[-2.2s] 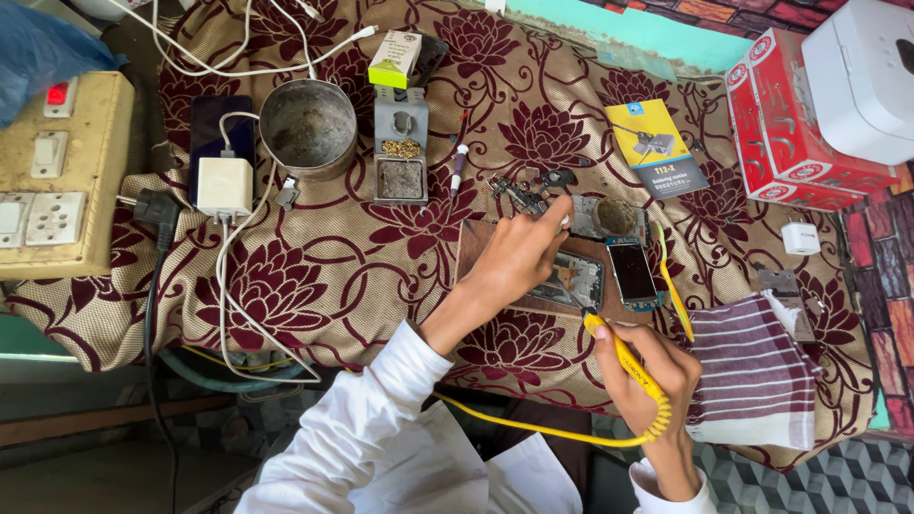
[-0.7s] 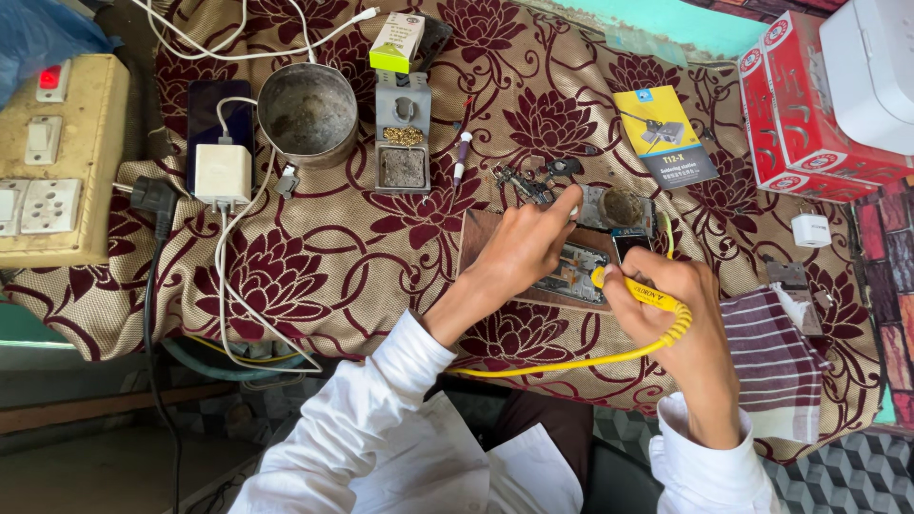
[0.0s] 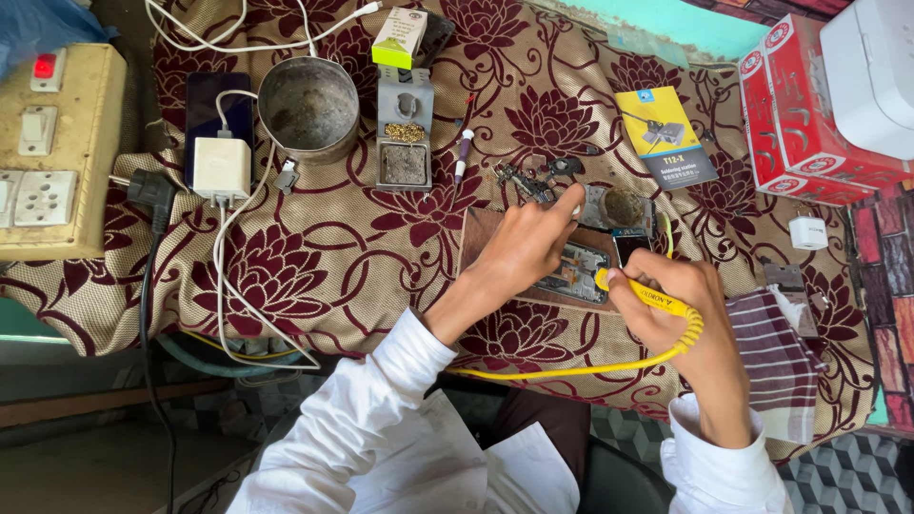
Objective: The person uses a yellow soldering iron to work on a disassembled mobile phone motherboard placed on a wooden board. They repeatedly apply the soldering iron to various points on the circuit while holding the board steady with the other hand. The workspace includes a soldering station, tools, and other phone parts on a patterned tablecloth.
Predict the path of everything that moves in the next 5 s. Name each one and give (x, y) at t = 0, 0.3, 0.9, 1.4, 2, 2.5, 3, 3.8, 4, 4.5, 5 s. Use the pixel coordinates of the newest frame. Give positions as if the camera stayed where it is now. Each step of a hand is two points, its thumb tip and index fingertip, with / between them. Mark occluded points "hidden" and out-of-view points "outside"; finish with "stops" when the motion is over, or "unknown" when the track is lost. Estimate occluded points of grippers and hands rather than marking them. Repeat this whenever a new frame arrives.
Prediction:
yellow soldering iron: (628, 288) (626, 300) (612, 302) (609, 312) (620, 312) (615, 313) (618, 308) (615, 293) (615, 296) (607, 309) (613, 300)
right hand: (611, 279)/(631, 292) (610, 286)/(627, 297) (592, 310)/(602, 292) (605, 327)/(602, 295) (617, 311)/(621, 295) (611, 311)/(615, 297) (612, 302)/(617, 307) (605, 291)/(613, 293) (609, 291)/(620, 298) (595, 311)/(600, 301) (605, 297)/(615, 303)

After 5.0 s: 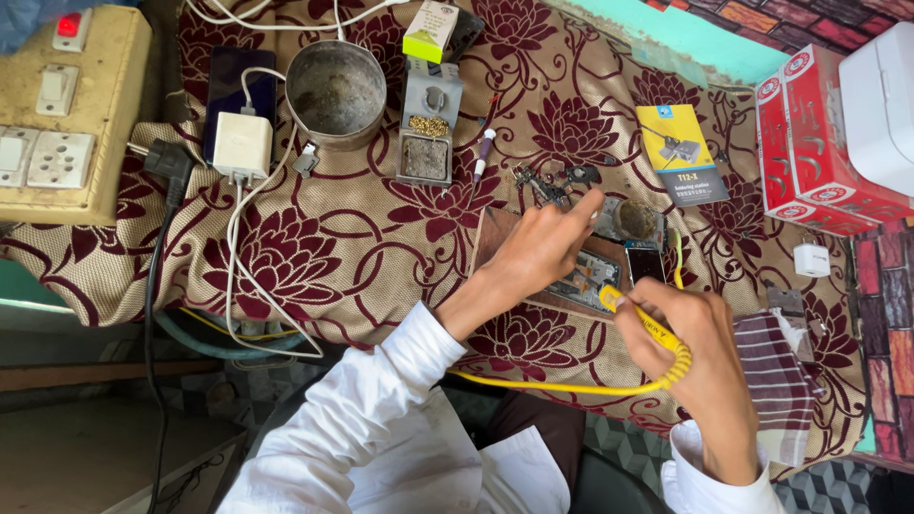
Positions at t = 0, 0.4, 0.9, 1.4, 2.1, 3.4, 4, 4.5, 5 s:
yellow soldering iron: (630, 311) (635, 308) (632, 345) (645, 341) (645, 347) (661, 337) (655, 333) (663, 345) (654, 352)
right hand: (622, 308)/(632, 314) (630, 304)/(638, 304) (630, 339)/(635, 336) (647, 333)/(647, 341) (640, 342)/(643, 340) (657, 328)/(650, 342) (650, 322)/(638, 340) (665, 342)/(655, 335) (659, 348)/(649, 344)

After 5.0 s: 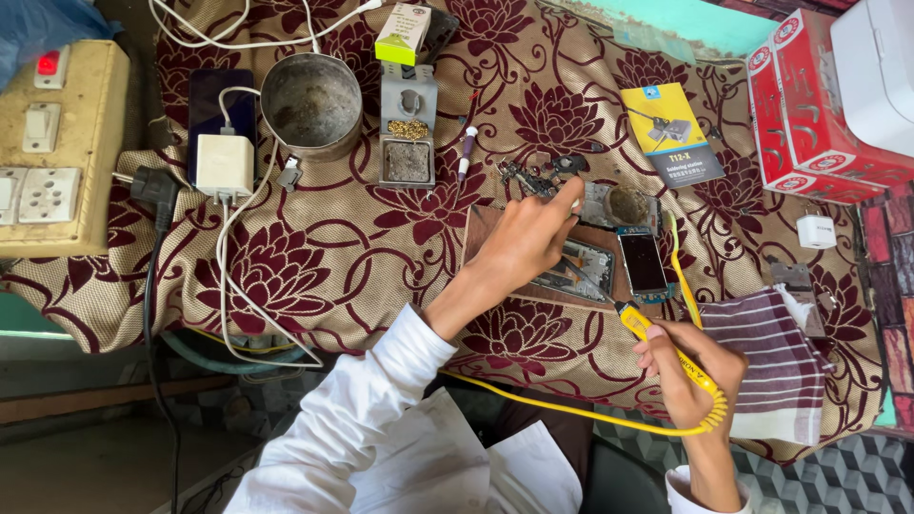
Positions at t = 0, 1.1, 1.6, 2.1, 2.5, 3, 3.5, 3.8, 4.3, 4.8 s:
yellow soldering iron: (651, 336) (643, 353) (642, 355) (654, 340) (647, 340) (644, 340) (638, 344) (637, 347) (634, 347) (623, 356)
thin green-handled metal tool: (568, 221) (556, 235) (553, 246) (552, 242) (554, 243) (556, 255) stops
left hand: (571, 219)/(578, 189) (565, 232)/(567, 213) (562, 246)/(564, 224) (561, 240)/(562, 225) (562, 242)/(565, 223) (553, 260)/(560, 241) (554, 255)/(559, 234) stops
right hand: (655, 331)/(646, 328) (651, 355)/(643, 346) (654, 358)/(643, 356) (660, 336)/(645, 346) (645, 337)/(639, 345) (645, 336)/(638, 344) (642, 340)/(637, 350) (643, 340)/(636, 350) (639, 343)/(637, 343) (626, 352)/(628, 351)

